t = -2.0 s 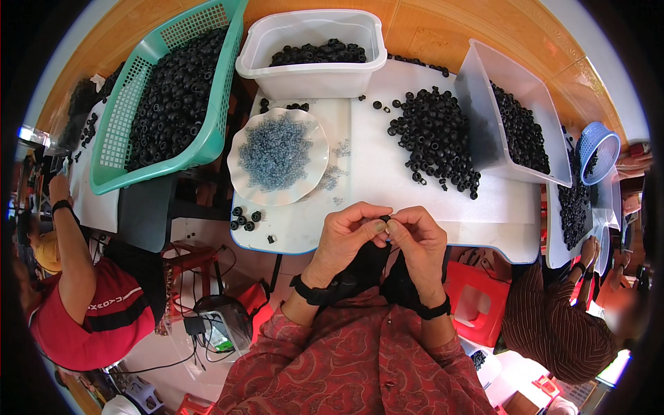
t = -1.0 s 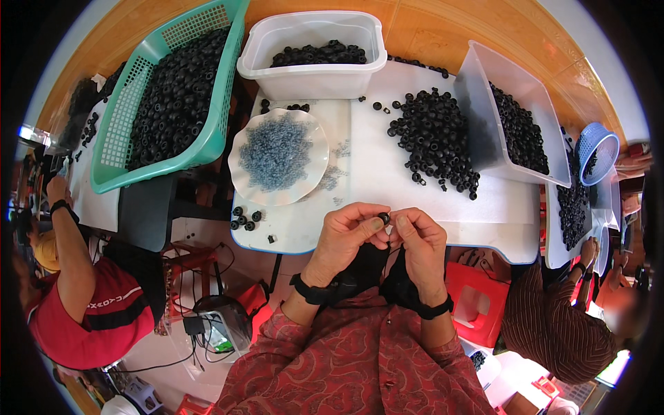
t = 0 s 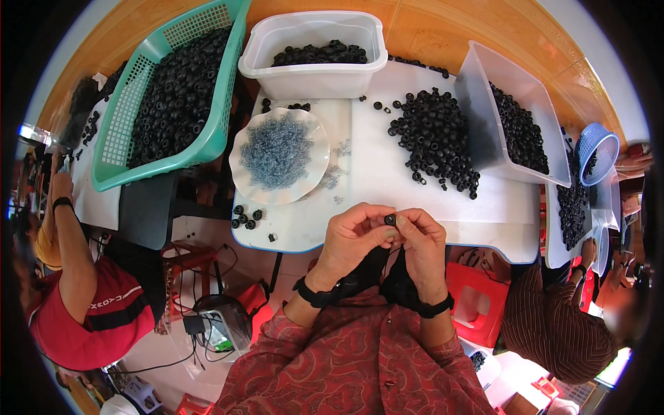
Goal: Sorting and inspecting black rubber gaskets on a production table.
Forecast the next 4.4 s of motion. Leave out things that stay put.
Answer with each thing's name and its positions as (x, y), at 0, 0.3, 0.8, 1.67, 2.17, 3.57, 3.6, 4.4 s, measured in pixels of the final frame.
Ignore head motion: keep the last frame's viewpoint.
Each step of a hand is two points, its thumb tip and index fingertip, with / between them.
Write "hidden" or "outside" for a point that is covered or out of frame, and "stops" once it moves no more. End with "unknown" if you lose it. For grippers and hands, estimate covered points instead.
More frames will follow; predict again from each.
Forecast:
small black cylindrical insert: (444, 188) (444, 188) (444, 188) (444, 190) (411, 211) (396, 220) stops
left hand: (391, 229)/(394, 211) (383, 224)/(388, 211) (383, 225)/(389, 213) (376, 220)/(385, 209) unknown
right hand: (401, 217)/(395, 218) (397, 220)/(393, 219) (399, 222)/(397, 220) (444, 194)/(446, 183) (412, 214)/(411, 204) (398, 225)/(401, 216) stops

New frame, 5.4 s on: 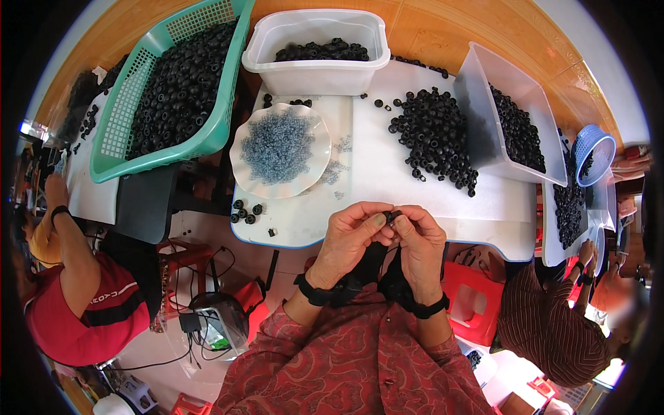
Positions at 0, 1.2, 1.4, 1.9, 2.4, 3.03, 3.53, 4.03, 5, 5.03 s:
black rubber gasket: hidden (386, 217) (386, 217) (384, 219) (383, 218) (380, 218) (381, 219) (379, 219) (368, 220) (368, 222)
right hand: (400, 219)/(397, 209) (397, 220)/(396, 212) (397, 220)/(396, 213) (396, 222)/(395, 215) (400, 220)/(395, 215) (395, 226)/(395, 218) (393, 226)/(394, 218) (390, 226)/(393, 220) (416, 273)/(416, 266) (427, 289)/(427, 284)

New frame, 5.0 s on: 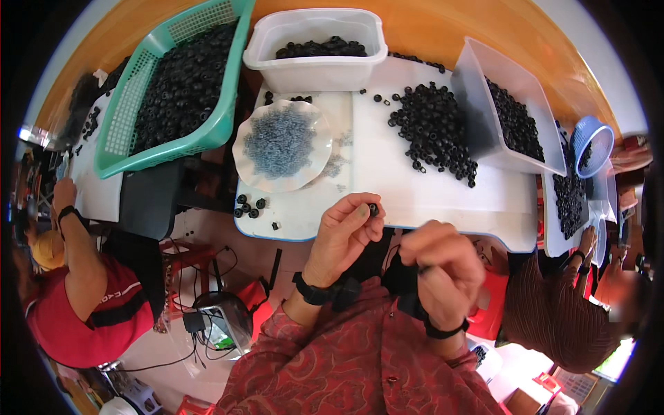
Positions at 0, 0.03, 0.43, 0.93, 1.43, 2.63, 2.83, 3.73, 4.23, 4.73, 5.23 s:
black rubber gasket: (372, 210) (372, 211) (388, 223) (397, 221) (399, 229) (396, 236) (396, 236) (392, 234) (390, 230) (392, 227) (394, 226)
small black cylindrical insert: hidden hidden hidden hidden (415, 240) (406, 237) (405, 238) (400, 237) (399, 234) (402, 229) (404, 228)
left hand: (367, 210)/(379, 196) (369, 210)/(380, 196) (381, 221)/(395, 208) (383, 220)/(396, 205) (388, 231)/(402, 212) (390, 239)/(402, 223) (389, 239)/(400, 223) (385, 235)/(394, 224) (380, 230)/(392, 219) (381, 226)/(394, 215) (383, 226)/(395, 213)
right hand: (422, 256)/(421, 249) (433, 271)/(433, 265) (525, 370)/(527, 369) (484, 342)/(488, 339) (419, 246)/(421, 236) (409, 243)/(411, 235) (407, 243)/(410, 235) (400, 241)/(403, 236) (401, 241)/(401, 232) (405, 234)/(404, 227) (405, 233)/(404, 225)

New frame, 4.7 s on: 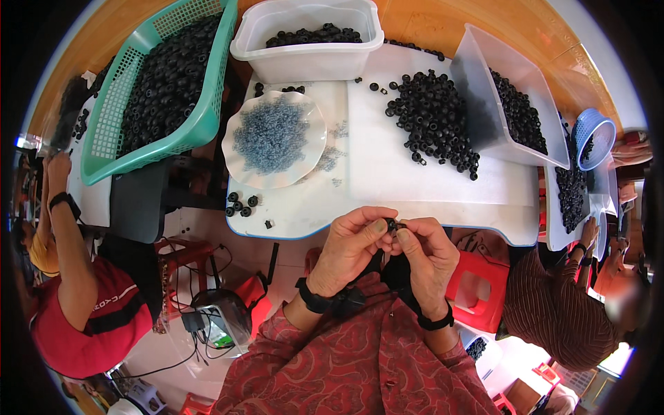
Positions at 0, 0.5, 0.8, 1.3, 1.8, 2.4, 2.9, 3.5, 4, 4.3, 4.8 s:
black rubber gasket: (390, 224) (392, 223) (392, 224) (390, 228) (383, 226) (375, 215) hidden hidden hidden hidden hidden
small black cylindrical insert: (400, 226) (403, 225) (402, 225) (396, 229) (387, 228) hidden hidden hidden hidden hidden hidden
left hand: (379, 223)/(392, 211) (381, 223)/(393, 210) (382, 225)/(394, 212) (383, 229)/(392, 220) (375, 225)/(382, 216) (369, 212)/(375, 207) (368, 188)/(373, 182) (372, 191)/(375, 183) (385, 202)/(382, 187) (376, 203)/(373, 180) (378, 199)/(374, 177)
right hand: (403, 232)/(403, 224) (404, 231)/(403, 223) (403, 232)/(403, 224) (395, 236)/(397, 230) (387, 234)/(387, 225) (382, 221)/(384, 211) (374, 197)/(377, 193) (387, 194)/(380, 189) (365, 204)/(364, 168) (360, 205)/(357, 160) (356, 203)/(357, 163)

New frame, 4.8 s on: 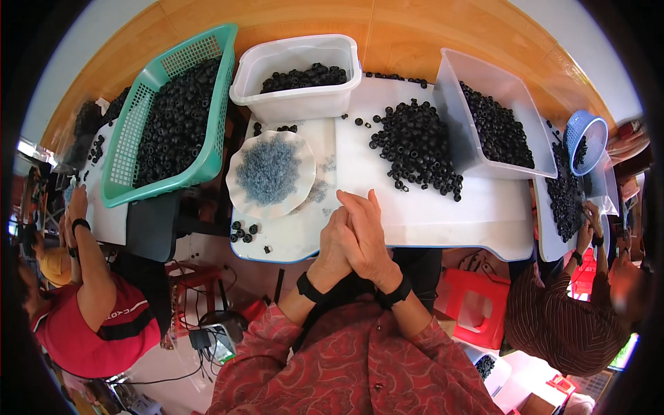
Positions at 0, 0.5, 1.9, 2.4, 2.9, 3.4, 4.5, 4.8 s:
left hand: (365, 225)/(362, 205) (368, 225)/(367, 209) (366, 238)/(370, 218) (364, 237)/(372, 227) (311, 75)/(316, 75) outside unknown
right hand: (342, 230)/(342, 194) (342, 234)/(337, 202) (375, 233)/(374, 227) (379, 238)/(378, 241) (381, 222)/(384, 220) stops

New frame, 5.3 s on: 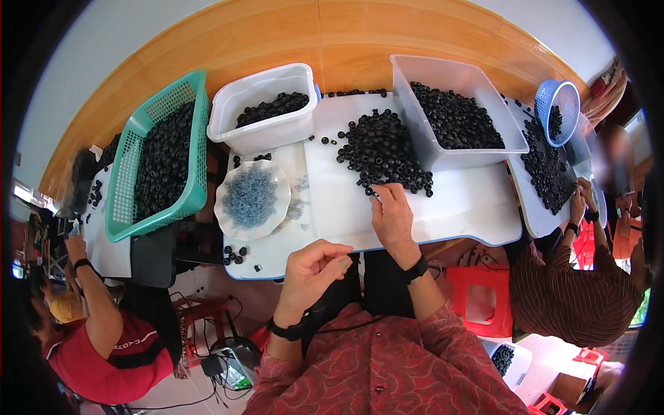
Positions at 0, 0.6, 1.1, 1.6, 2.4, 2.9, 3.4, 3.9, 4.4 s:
black rubber gasket: (369, 192) (358, 205) (360, 212) (344, 216) (327, 243) (308, 242) stops
small black cylindrical insert: (377, 194) hidden hidden (362, 215) (362, 211) stops
left hand: (349, 262)/(352, 252) (347, 229)/(345, 221) (354, 217)/(356, 203) (347, 223)/(344, 214) (333, 248)/(332, 239) (313, 245)/(314, 237) (312, 245)/(312, 237) (309, 245)/(310, 237) (303, 239)/(311, 230)
right hand: (375, 199)/(376, 189) (366, 212)/(366, 204) (370, 219)/(367, 201) (369, 219)/(367, 212) (360, 214)/(358, 205) (317, 211)/(316, 202) (314, 208)/(314, 203) (316, 209)/(316, 205) (326, 238)/(325, 236)

